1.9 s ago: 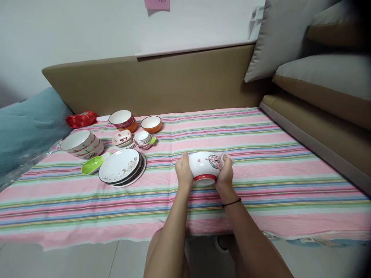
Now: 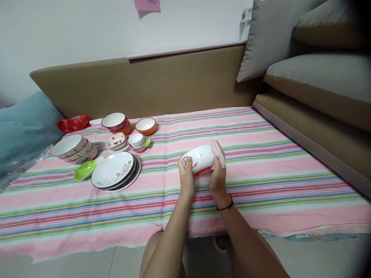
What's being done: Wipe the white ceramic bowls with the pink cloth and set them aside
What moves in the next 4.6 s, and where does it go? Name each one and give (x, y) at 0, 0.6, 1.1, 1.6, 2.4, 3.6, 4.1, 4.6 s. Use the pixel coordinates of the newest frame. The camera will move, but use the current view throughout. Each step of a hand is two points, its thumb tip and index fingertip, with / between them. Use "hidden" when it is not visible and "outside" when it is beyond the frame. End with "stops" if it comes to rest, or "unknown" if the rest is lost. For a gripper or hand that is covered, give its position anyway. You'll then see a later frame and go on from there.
white ceramic bowl with red rim and pattern: (199, 160) (204, 160) (197, 157) (205, 157) (197, 158) (203, 166) (202, 161) (207, 165)
pale pink cloth: (219, 154) (221, 165) (217, 153) (227, 153) (218, 154) (214, 156) (216, 166) (215, 156)
left hand: (188, 157)/(188, 154) (192, 158)/(183, 146) (189, 158)/(184, 149) (190, 155)/(194, 152) (193, 158)/(189, 152) (197, 168)/(188, 147) (205, 171)/(192, 148) (192, 156)/(188, 147)
right hand: (216, 156)/(214, 142) (224, 154)/(213, 146) (215, 157)/(216, 140) (228, 154)/(224, 142) (217, 154)/(215, 144) (219, 157)/(209, 154) stops

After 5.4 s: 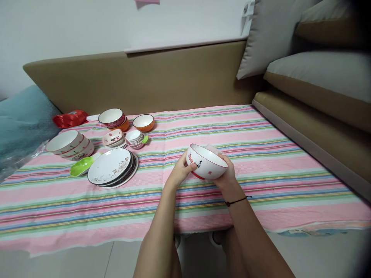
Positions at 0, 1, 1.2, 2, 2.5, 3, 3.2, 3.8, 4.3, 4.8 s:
white ceramic bowl with red rim and pattern: (206, 162) (206, 161) (204, 155) (203, 155) (204, 163) (200, 156) (202, 166) (199, 157) (202, 159) (206, 164)
pale pink cloth: (213, 149) (216, 151) (218, 160) (218, 160) (213, 149) (215, 161) (210, 150) (215, 162) (216, 162) (212, 149)
left hand: (197, 163)/(198, 147) (197, 158)/(188, 143) (202, 160)/(192, 144) (188, 152)/(187, 144) (197, 167)/(197, 154) (203, 166)/(189, 146) (193, 164)/(196, 157) (204, 170)/(189, 146) (191, 154)/(187, 146) (189, 161)/(194, 152)
right hand: (218, 154)/(209, 149) (219, 154)/(213, 150) (222, 154)/(217, 147) (222, 153)/(215, 147) (218, 152)/(210, 150) stops

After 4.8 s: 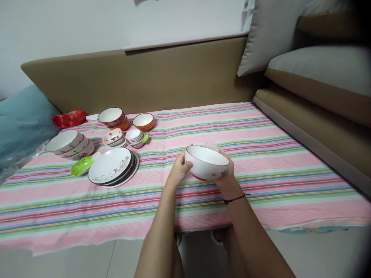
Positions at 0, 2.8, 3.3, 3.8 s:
white ceramic bowl with red rim and pattern: (206, 163) (198, 155) (204, 155) (195, 176)
pale pink cloth: (213, 148) (218, 151) (222, 155) hidden
left hand: (190, 160)/(195, 150) (185, 153)/(183, 144) (192, 150)/(190, 146) (185, 165)/(196, 155)
right hand: (219, 151)/(211, 147) (221, 149)/(216, 138) (223, 149)/(219, 143) unknown

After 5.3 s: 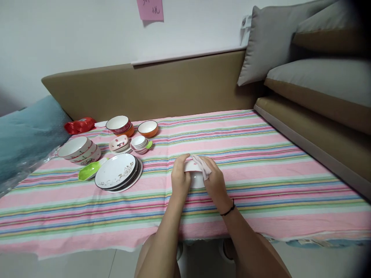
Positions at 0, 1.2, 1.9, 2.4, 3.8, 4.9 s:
white ceramic bowl with red rim and pattern: (195, 172) (206, 165) (203, 171) (200, 165) (198, 166) (195, 169)
pale pink cloth: (202, 165) (222, 158) (215, 160) (215, 159) (206, 162) (201, 166)
left hand: (186, 170)/(190, 156) (196, 167)/(190, 156) (194, 169)/(192, 159) (188, 173)/(192, 160) (188, 169)/(189, 158) (195, 169)/(189, 157)
right hand: (203, 169)/(196, 157) (218, 161)/(215, 151) (213, 163)/(209, 153) (212, 165)/(209, 151) (208, 164)/(203, 153) (196, 167)/(192, 160)

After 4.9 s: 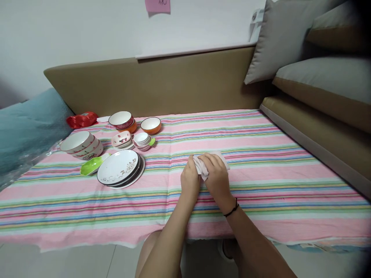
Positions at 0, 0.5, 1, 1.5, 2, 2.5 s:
white ceramic bowl with red rim and pattern: (199, 168) (201, 165) (207, 163) (193, 161) (176, 158) (175, 158)
pale pink cloth: (206, 164) (217, 157) (221, 176) (209, 180) (212, 181) (208, 184)
left hand: (198, 168)/(193, 155) (191, 168)/(191, 158) (199, 161)/(201, 160) (184, 160)/(187, 160) (171, 160)/(174, 158) (169, 160)/(176, 159)
right hand: (201, 165)/(196, 158) (211, 158)/(208, 148) (217, 162)/(215, 155) (206, 167)/(203, 170) (217, 173)/(217, 166) (197, 180)/(200, 166)

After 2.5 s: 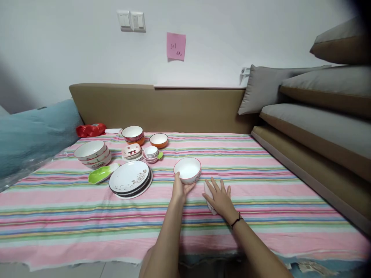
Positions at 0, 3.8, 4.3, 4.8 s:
white ceramic bowl with red rim and pattern: (188, 170) (222, 150) stops
pale pink cloth: (213, 198) (203, 191) hidden hidden
white ceramic bowl with red rim and pattern: (90, 151) (90, 151) (93, 147) (97, 142)
left hand: (181, 172)/(184, 172) (167, 174)/(167, 173) unknown
right hand: (204, 193)/(206, 180) (145, 150)/(143, 151) unknown

